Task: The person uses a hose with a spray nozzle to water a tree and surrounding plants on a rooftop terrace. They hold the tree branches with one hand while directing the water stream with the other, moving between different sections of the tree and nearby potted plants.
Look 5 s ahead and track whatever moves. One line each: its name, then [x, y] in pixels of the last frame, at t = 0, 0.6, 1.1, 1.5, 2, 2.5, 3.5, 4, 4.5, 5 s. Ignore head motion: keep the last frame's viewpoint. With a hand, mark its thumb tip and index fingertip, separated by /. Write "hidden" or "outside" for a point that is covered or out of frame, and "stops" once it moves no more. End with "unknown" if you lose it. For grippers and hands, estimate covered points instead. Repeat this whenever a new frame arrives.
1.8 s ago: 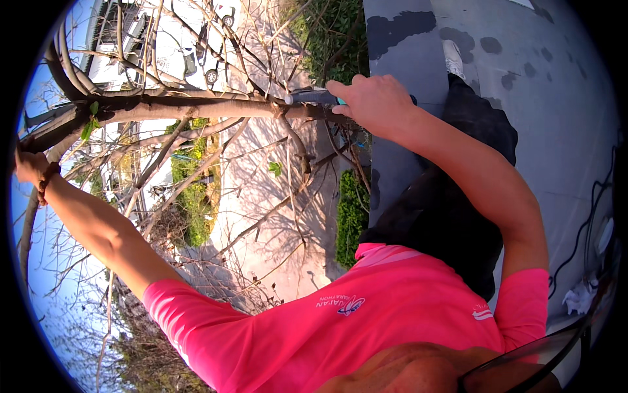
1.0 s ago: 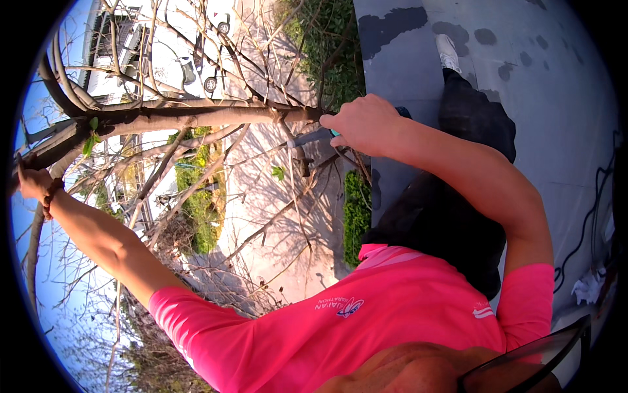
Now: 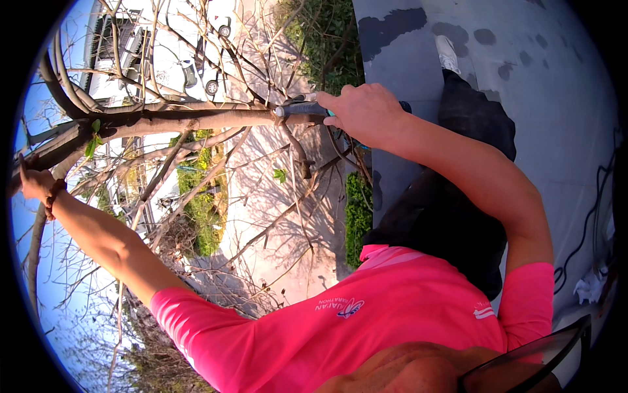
gray and teal hose spray nozzle: [311, 110] [324, 123] [330, 148] [321, 134] [323, 146] [325, 146] [316, 126] [314, 117] [312, 102] [317, 105]
right hand: [331, 130]/[331, 108] [340, 137]/[342, 119] [348, 154]/[344, 137] [338, 147]/[339, 129] [341, 152]/[340, 137] [339, 156]/[340, 138] [331, 139]/[333, 119] [332, 135]/[336, 115] [330, 123]/[336, 103] [337, 125]/[342, 107]

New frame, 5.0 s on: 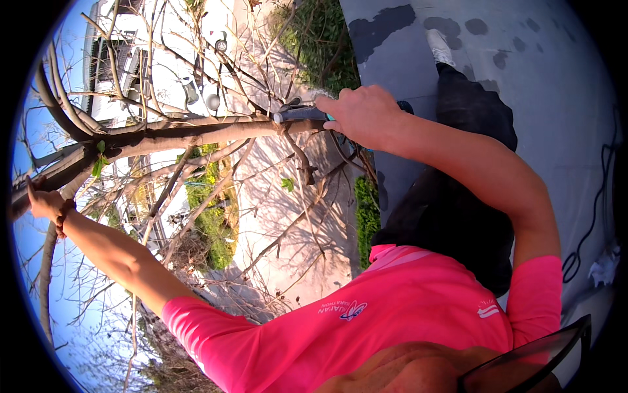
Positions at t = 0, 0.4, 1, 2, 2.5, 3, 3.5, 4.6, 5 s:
gray and teal hose spray nozzle: [310, 114] [306, 108] [322, 141] [324, 158] [322, 152] [318, 147] [319, 134] [310, 116] [309, 100]
left hand: [33, 180]/[30, 176] [38, 196]/[28, 182] [31, 189]/[26, 184] unknown
right hand: [332, 132]/[335, 113] [328, 128]/[329, 109] [339, 151]/[340, 132] [338, 160]/[338, 143] [339, 160]/[339, 140] [336, 156]/[336, 136] [336, 146]/[341, 129] [330, 134]/[333, 113] [327, 122]/[334, 101]

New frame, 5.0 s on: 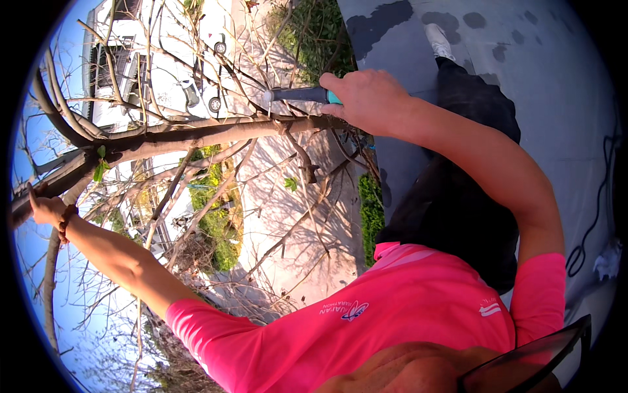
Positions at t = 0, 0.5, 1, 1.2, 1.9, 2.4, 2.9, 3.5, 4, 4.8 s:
gray and teal hose spray nozzle: [312, 94] [316, 121] [321, 122] [331, 159] [324, 135] [332, 151] [328, 152] [316, 120] [323, 102] [314, 117]
right hand: [330, 116]/[337, 95] [339, 141]/[342, 121] [343, 140]/[346, 122] [350, 161]/[351, 144] [342, 143]/[343, 124] [350, 153]/[351, 136] [347, 154]/[349, 137] [340, 139]/[343, 121] [343, 125]/[348, 108] [335, 134]/[340, 115]

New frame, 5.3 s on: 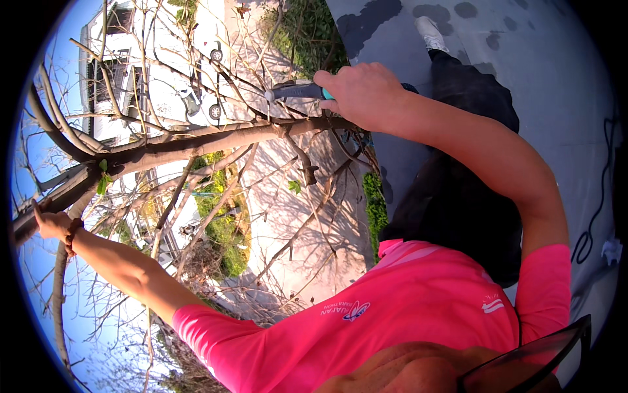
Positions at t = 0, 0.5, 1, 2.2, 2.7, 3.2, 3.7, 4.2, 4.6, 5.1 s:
gray and teal hose spray nozzle: [306, 91] [304, 104] [304, 113] [300, 102] [304, 112] [309, 117] [316, 135] [323, 146] [321, 136] [323, 136]
right hand: [327, 114]/[332, 95] [326, 121]/[329, 103] [328, 127]/[331, 108] [330, 131]/[329, 112] [330, 129]/[326, 108] [332, 131]/[331, 113] [333, 141]/[331, 121] [339, 145]/[339, 129] [341, 144]/[338, 125] [343, 139]/[340, 122]

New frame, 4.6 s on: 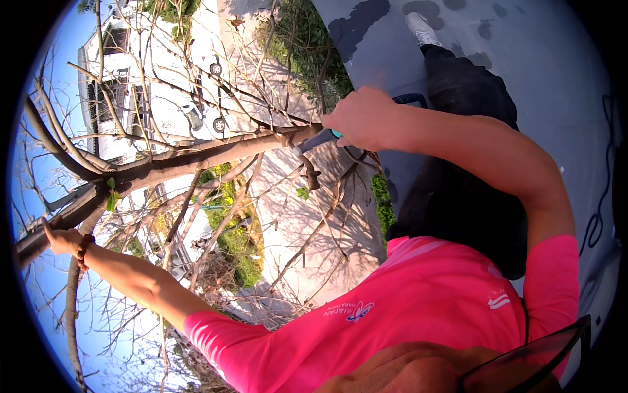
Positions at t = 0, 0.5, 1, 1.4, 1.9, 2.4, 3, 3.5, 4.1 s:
gray and teal hose spray nozzle: [321, 139] [323, 138] [327, 158] [318, 153] [324, 167] [319, 145] [303, 124] [303, 99] [320, 135]
right hand: [341, 145]/[337, 127] [343, 140]/[339, 123] [346, 151]/[343, 137] [336, 150]/[334, 135] [342, 162]/[341, 146] [341, 148]/[339, 134] [330, 136]/[330, 121] [329, 118]/[328, 99] [344, 143]/[341, 128]

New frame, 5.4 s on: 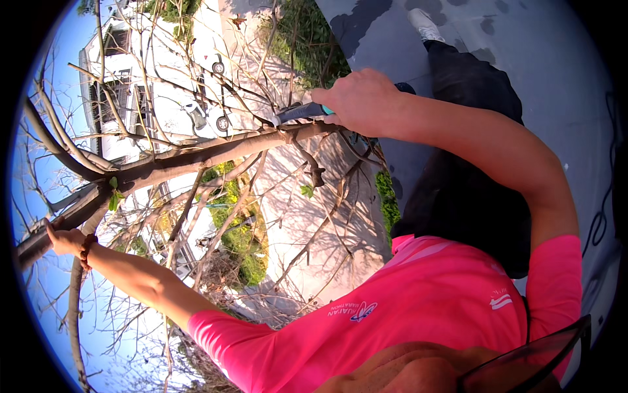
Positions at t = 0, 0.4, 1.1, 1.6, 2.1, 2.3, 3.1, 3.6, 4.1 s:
gray and teal hose spray nozzle: [306, 111] [310, 117] [325, 145] [326, 150] [316, 130] [331, 139] [313, 128] [310, 118] [320, 132]
right hand: [336, 126]/[336, 110] [336, 135]/[336, 116] [345, 145]/[343, 128] [353, 145]/[350, 134] [344, 138]/[343, 122] [352, 145]/[350, 129] [340, 139]/[340, 122] [342, 131]/[340, 115] [349, 141]/[348, 127]

